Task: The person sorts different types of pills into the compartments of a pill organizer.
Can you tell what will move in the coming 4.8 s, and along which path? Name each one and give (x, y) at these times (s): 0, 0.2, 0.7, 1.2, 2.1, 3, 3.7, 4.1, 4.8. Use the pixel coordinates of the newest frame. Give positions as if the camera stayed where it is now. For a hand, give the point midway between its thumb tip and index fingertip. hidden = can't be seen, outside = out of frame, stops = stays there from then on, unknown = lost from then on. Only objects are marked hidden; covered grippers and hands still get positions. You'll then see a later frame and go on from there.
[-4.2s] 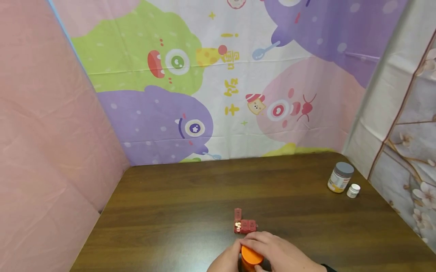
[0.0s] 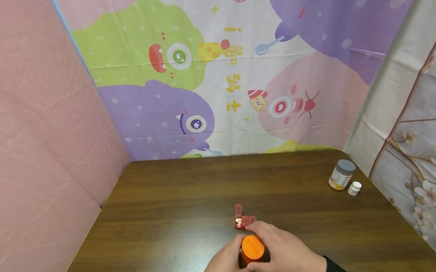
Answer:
orange pill bottle with orange cap: (251, 252) (252, 253) (252, 253) (252, 253) (251, 252) (257, 248) (312, 187) (316, 179) (317, 177)
left hand: (252, 248) (252, 246) (252, 248) (252, 248) (252, 249) (250, 243) (227, 241) (224, 243) (228, 243)
right hand: (244, 242) (245, 242) (246, 245) (245, 244) (247, 246) (252, 238) (304, 179) (310, 170) (290, 182)

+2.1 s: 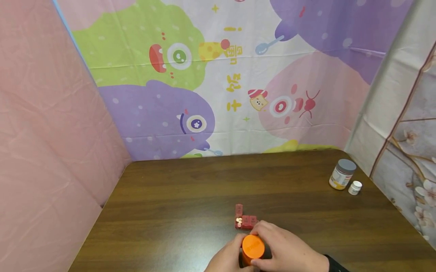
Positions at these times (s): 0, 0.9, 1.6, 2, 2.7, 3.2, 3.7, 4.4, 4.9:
orange pill bottle with orange cap: (251, 252) (257, 248) (312, 186) (316, 179) stops
left hand: (252, 249) (250, 242) (227, 241) (224, 242) (228, 243) (237, 244) (235, 236) (240, 215) (240, 216)
right hand: (247, 245) (252, 238) (304, 179) (310, 170) (290, 181) (244, 216) (242, 219) stops

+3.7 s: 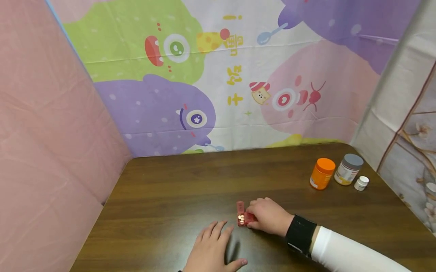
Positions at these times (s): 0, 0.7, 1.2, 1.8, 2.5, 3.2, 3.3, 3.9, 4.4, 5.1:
left hand: (237, 235) (242, 212) (242, 214) (243, 217) (242, 217) (245, 215) (246, 216) (246, 210) (244, 203) (241, 203)

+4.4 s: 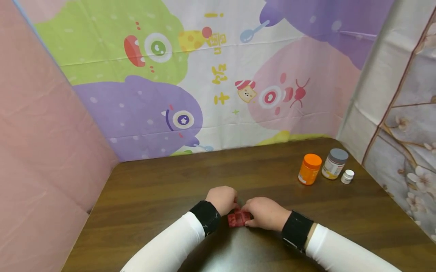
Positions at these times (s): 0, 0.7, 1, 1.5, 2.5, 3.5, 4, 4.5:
gray pill bottle with white and yellow label: (333, 166) (333, 166) (333, 166) (333, 166) (333, 166) (330, 183) (256, 241) (246, 245)
gray bottle cap with orange inside: (339, 155) (339, 155) (339, 155) (339, 155) (339, 155) (338, 173) (257, 230) (246, 235)
left hand: (233, 203) (230, 203) (224, 220) (218, 240) (208, 239) (212, 241) (220, 245) (233, 242)
right hand: (242, 216) (242, 216) (241, 216) (241, 217) (320, 143) (322, 169) (248, 222) (235, 229)

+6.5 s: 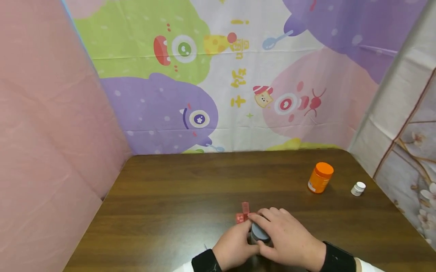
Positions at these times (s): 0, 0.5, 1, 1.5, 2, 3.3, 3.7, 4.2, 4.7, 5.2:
gray pill bottle with white and yellow label: (259, 242) (258, 242) (258, 242) (259, 241) (259, 240) (261, 237) (261, 237) (260, 237) (260, 236) (253, 229)
gray bottle cap with orange inside: (261, 231) (260, 231) (261, 229) (261, 231) (262, 231) (284, 218) (286, 230) (287, 234) stops
right hand: (249, 223) (249, 225) (249, 226) (249, 224) (251, 228) (273, 216) (281, 231) (279, 235) (278, 234) (280, 225)

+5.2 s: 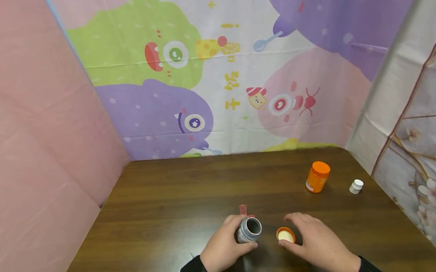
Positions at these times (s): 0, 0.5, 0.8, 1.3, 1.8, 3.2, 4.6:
gray pill bottle with white and yellow label: (249, 231) (231, 214) (231, 214) (231, 214) (234, 212) stops
left hand: (251, 225) (232, 210) stops

